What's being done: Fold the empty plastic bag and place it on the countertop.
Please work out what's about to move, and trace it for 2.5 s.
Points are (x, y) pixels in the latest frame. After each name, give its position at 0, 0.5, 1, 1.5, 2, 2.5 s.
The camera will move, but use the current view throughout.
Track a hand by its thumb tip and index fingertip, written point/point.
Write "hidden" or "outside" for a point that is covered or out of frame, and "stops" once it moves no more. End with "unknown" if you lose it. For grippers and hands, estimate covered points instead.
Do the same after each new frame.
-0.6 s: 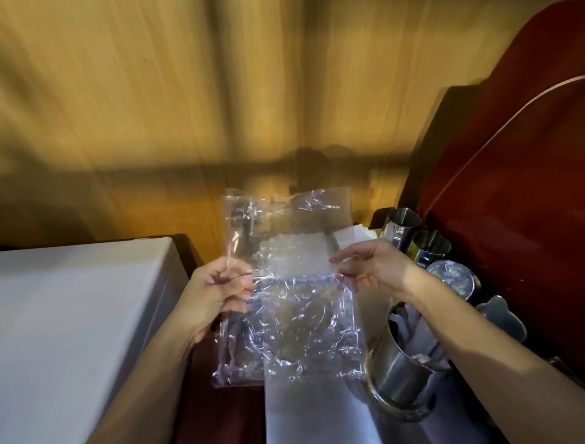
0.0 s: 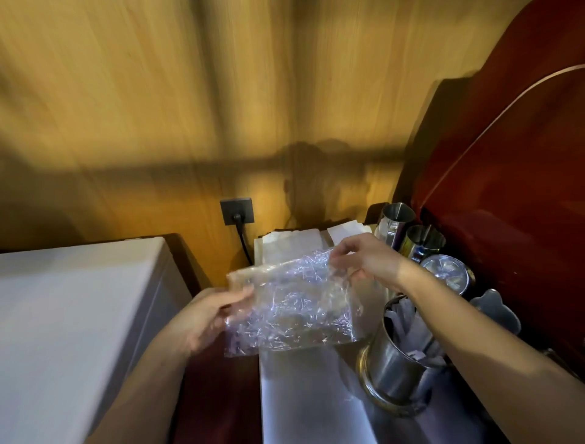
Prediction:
clear plastic bag: (291, 304) (309, 302) (315, 318) (322, 330) (314, 325) (310, 321)
left hand: (252, 288)/(260, 294) (278, 314)/(272, 311) (326, 347)/(317, 364) (325, 326)/(324, 305) (319, 334)/(317, 308) (313, 340)/(302, 323)
right hand: (332, 263)/(329, 264) (338, 259)/(329, 240) (295, 280)/(285, 279) (303, 289)/(288, 284) (294, 273)/(296, 265) (327, 316)/(332, 308)

